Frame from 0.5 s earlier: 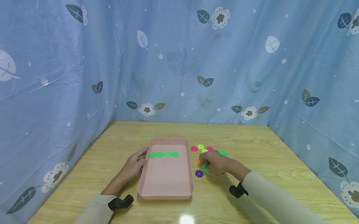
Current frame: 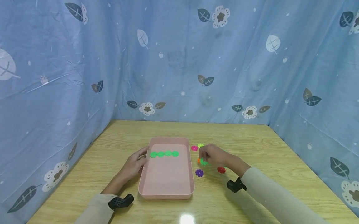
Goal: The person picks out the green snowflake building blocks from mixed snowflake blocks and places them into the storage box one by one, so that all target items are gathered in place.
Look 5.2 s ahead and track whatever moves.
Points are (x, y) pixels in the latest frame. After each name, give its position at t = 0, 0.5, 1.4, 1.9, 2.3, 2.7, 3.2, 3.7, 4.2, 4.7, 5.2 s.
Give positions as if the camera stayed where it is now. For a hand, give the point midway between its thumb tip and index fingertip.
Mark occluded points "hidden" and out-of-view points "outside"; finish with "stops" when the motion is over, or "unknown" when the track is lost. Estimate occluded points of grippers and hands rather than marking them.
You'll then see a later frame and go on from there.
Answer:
green snowflake block: (204, 162) (200, 154) (192, 150) (187, 148) (183, 151) (182, 153) stops
right hand: (206, 159) (200, 153) (192, 148) (187, 147) (183, 149) (184, 151) (186, 153) (184, 150) (188, 144) (199, 144) (208, 153)

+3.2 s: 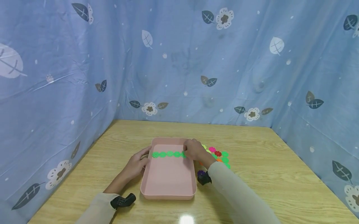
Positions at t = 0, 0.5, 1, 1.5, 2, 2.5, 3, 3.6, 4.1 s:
green snowflake block: (212, 163) (212, 163) (212, 163) (212, 163) (212, 163) (212, 163) (212, 164) (210, 163) (205, 157)
right hand: (188, 153) (186, 151) (190, 144) (201, 145) (210, 155) (212, 163) (213, 166) (213, 165) (206, 157)

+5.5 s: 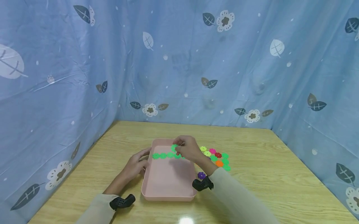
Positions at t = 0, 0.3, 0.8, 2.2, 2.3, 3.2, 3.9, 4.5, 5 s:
green snowflake block: (175, 148) (170, 148) (162, 149) (155, 162) stops
right hand: (174, 147) (169, 147) (163, 148) (156, 160) (156, 160) (153, 160) (164, 146) (180, 144) (198, 145)

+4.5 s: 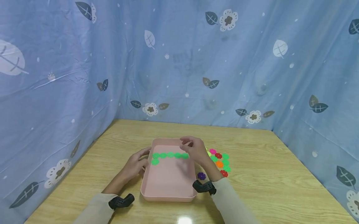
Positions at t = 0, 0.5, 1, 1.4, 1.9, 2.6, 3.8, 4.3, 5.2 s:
green snowflake block: (214, 159) (214, 159) (214, 159) (214, 159) (214, 158) (213, 150) (190, 135) (177, 138) (165, 150)
right hand: (181, 143) (199, 145) (211, 152) (213, 158) (215, 161) (213, 151) (191, 134) (177, 138) (164, 149)

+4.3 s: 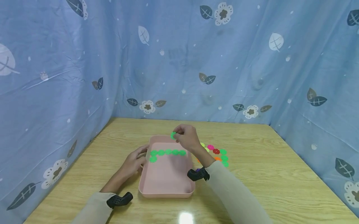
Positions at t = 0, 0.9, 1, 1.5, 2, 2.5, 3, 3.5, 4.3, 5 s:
green snowflake block: (174, 135) (162, 147) (161, 148) (162, 154) (162, 158) stops
right hand: (174, 135) (162, 146) (161, 148) (163, 152) (162, 157) (161, 159) (161, 159) (160, 156) (176, 144) (199, 143)

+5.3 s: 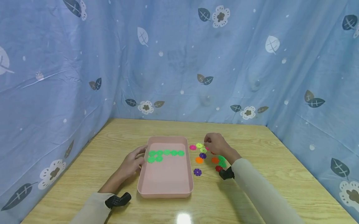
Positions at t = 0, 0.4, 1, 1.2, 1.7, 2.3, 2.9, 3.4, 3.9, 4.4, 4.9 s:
green snowflake block: (221, 152) (221, 152) (221, 152) (220, 152) (220, 151) (222, 145) (215, 139) (203, 137) (192, 137) (184, 141) (175, 145)
right hand: (206, 144) (215, 146) (221, 153) (221, 153) (222, 152) (224, 149) (215, 139) (204, 136) (193, 137) (184, 140) (175, 144)

